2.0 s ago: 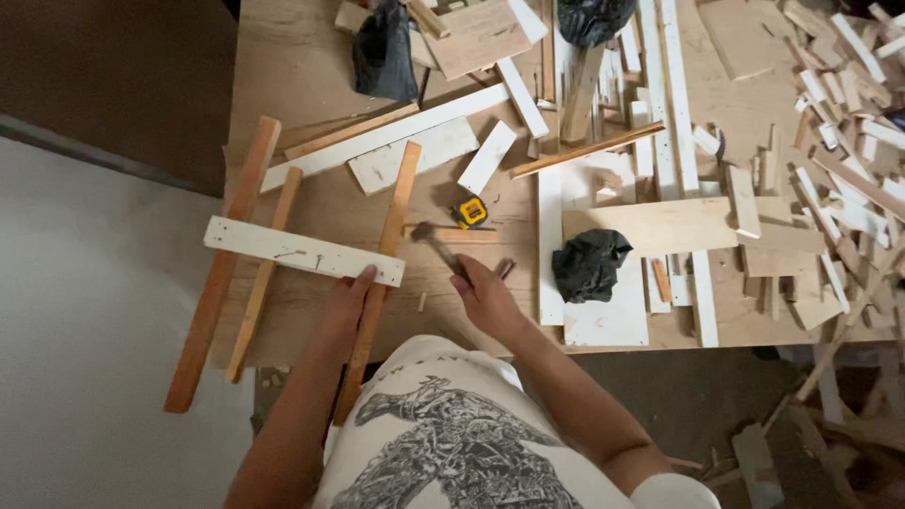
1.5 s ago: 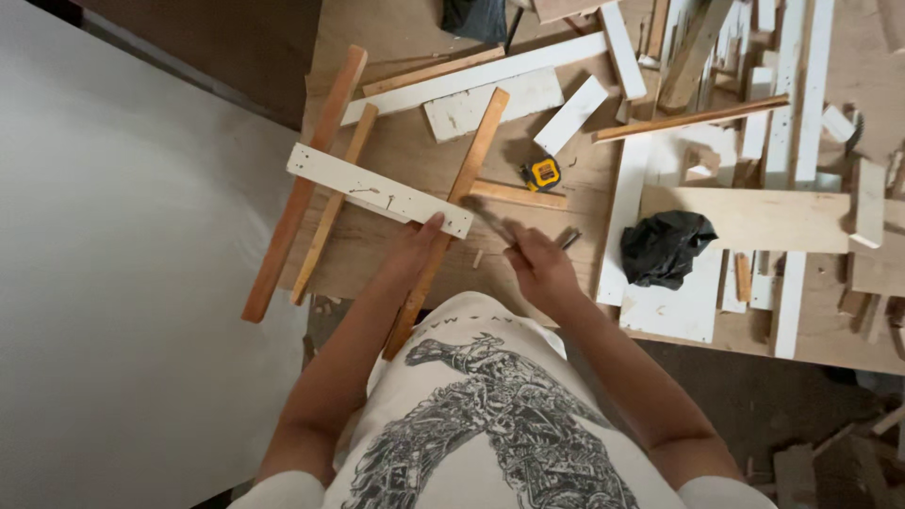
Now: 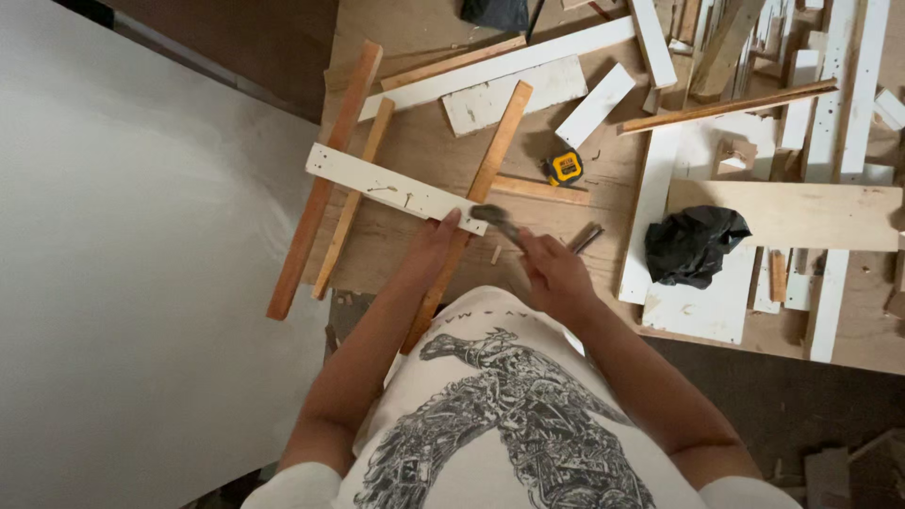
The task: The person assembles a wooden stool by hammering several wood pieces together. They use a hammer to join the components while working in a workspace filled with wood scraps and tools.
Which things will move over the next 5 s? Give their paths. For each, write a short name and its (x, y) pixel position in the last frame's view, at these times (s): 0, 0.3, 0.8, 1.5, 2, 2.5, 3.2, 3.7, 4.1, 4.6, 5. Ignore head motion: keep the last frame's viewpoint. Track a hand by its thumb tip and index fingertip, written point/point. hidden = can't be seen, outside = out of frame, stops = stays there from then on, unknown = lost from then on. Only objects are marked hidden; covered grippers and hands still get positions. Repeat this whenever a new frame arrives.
hammer: (511, 232) (530, 234) (520, 236) (526, 232) (548, 227) (545, 228) (553, 205) (512, 238) (495, 248) (535, 231) (590, 176)
right hand: (525, 262)/(519, 228) (533, 256)/(541, 229) (534, 264)/(532, 240) (538, 263)/(531, 235) (549, 259)/(552, 235) (537, 257)/(538, 248) (544, 238)/(545, 222) (523, 263)/(514, 239) (521, 278)/(503, 250) (536, 255)/(544, 232) (579, 208)/(594, 177)

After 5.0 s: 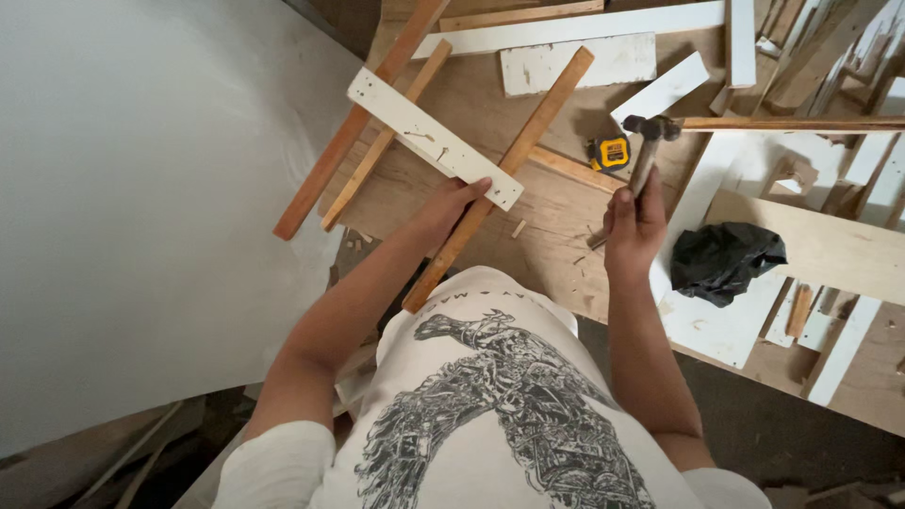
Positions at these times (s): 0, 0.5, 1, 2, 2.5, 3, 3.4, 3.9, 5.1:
hammer: (645, 160) (628, 6) (535, 2) (522, 6) (517, 9) (531, 12) (544, 10) (532, 9) hidden
wooden stool frame with white crossbars: (434, 140) (434, 142) (433, 143) (427, 146) (424, 149) (424, 146) (427, 143) (428, 145) (442, 165)
left hand: (486, 182)/(494, 190) (487, 184)/(495, 190) (483, 186)/(491, 192) (475, 191)/(481, 195) (470, 193)/(476, 195) (470, 192)/(478, 199) stops
right hand: (624, 191)/(648, 161) (630, 42)/(632, 12) (557, 23)/(539, 6) (541, 33)/(526, 6) (537, 38)/(525, 8) (551, 46)/(541, 13) (562, 46)/(552, 15) (554, 40)/(542, 6) (647, 153)/(640, 148)

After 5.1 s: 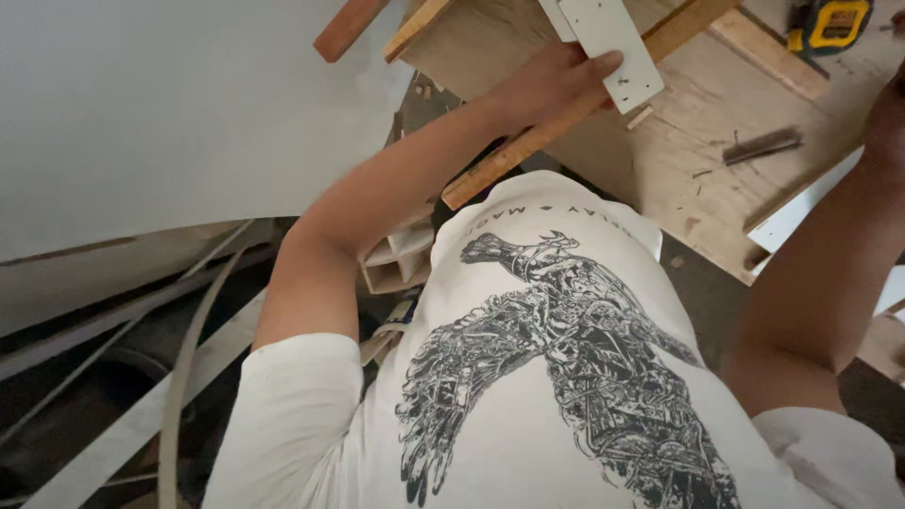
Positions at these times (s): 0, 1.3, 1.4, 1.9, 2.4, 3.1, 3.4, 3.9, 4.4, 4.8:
hammer: hidden (738, 124) (755, 121) (719, 142) (764, 129) (778, 136) (782, 130) outside outside outside
wooden stool frame with white crossbars: (583, 11) outside outside outside outside outside outside outside outside outside
left hand: (613, 60)/(618, 81) (636, 60)/(637, 79) (636, 61)/(638, 77) (640, 56)/(643, 77) (638, 60)/(643, 71) (636, 62)/(634, 83) (637, 62)/(631, 80) (636, 62)/(627, 83) (633, 58)/(630, 74) (642, 50)/(635, 71)
right hand: outside (731, 173)/(777, 125) (740, 174)/(790, 128) (711, 175)/(736, 136) (745, 177)/(790, 136) (756, 181)/(809, 143) (762, 175)/(811, 136) outside outside outside

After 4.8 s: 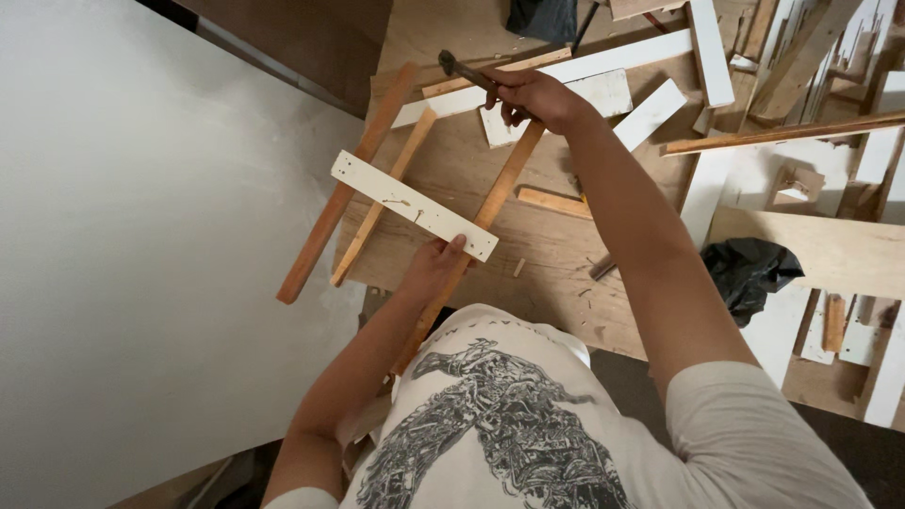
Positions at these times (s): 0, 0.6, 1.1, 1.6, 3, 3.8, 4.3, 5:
hammer: (477, 79) (472, 79) (457, 74) (465, 76) (540, 28) (561, 256) (512, 254) (524, 244)
right hand: (502, 91)/(477, 77) (501, 91)/(477, 74) (486, 84)/(462, 67) (494, 89)/(470, 72) (554, 58)/(548, 24) (572, 285)/(570, 254) (530, 285)/(525, 256) (541, 280)/(535, 251)

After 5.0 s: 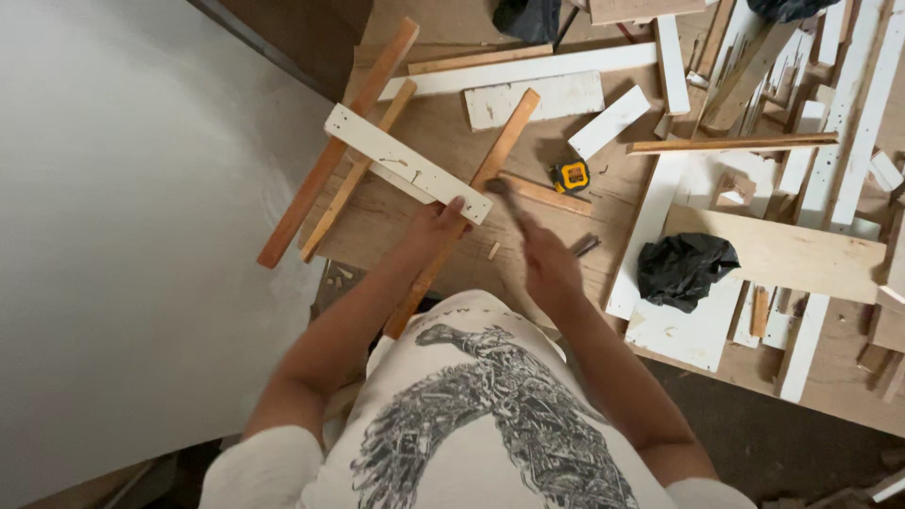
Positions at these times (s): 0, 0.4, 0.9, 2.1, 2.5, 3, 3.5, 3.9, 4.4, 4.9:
hammer: (515, 211) (542, 203) (530, 211) (503, 210) (524, 209) (552, 221) (506, 208) (506, 211) (564, 194) (495, 209)
wooden stool frame with white crossbars: (407, 165) (399, 160) (403, 160) (402, 158) (401, 161) (401, 157) (403, 157) (402, 158) (399, 143) (400, 152)
right hand: (528, 247)/(526, 218) (545, 244)/(547, 223) (522, 247)/(515, 216) (523, 246)/(516, 220) (532, 245)/(532, 219) (534, 249)/(540, 232) (524, 242)/(515, 230) (520, 245)/(518, 236) (552, 234)/(552, 221) (519, 238)/(513, 216)

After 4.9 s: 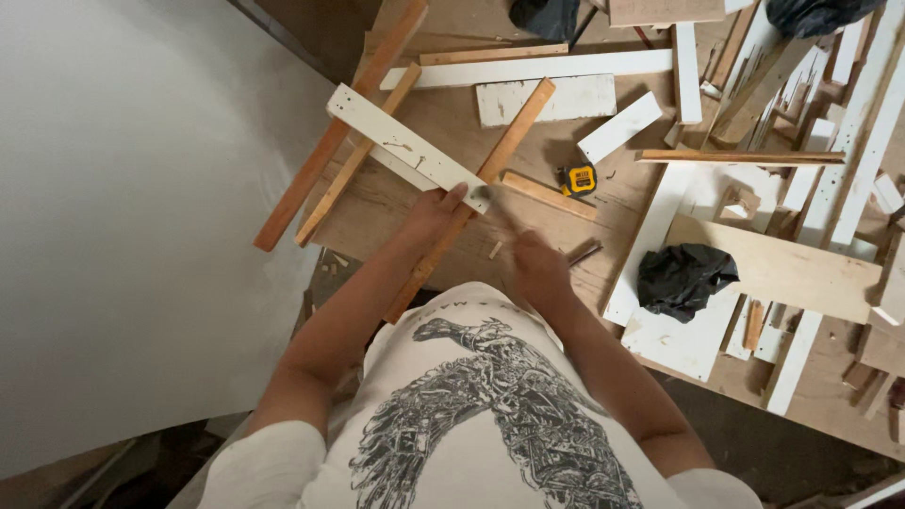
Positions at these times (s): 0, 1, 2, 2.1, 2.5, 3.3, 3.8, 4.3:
hammer: (503, 213) (551, 231) (559, 217) (535, 225) (588, 217) (619, 321) (557, 297) (507, 290)
wooden stool frame with white crossbars: (409, 148) (411, 154) (408, 148) (409, 154) (410, 154) (417, 152) (412, 153) (427, 153)
left hand: (464, 188)/(470, 202) (464, 190)/(468, 208) (459, 190)/(469, 205) (461, 190)/(470, 205) (459, 190)/(467, 200) (470, 200)/(465, 191) (461, 201)/(454, 195) (453, 230)/(442, 213)
right hand: (525, 244)/(521, 222) (536, 255)/(542, 233) (548, 252)/(560, 228) (529, 252)/(535, 224) (583, 252)/(599, 226) (607, 335)/(615, 332) (562, 308)/(566, 305) (521, 290)/(519, 289)

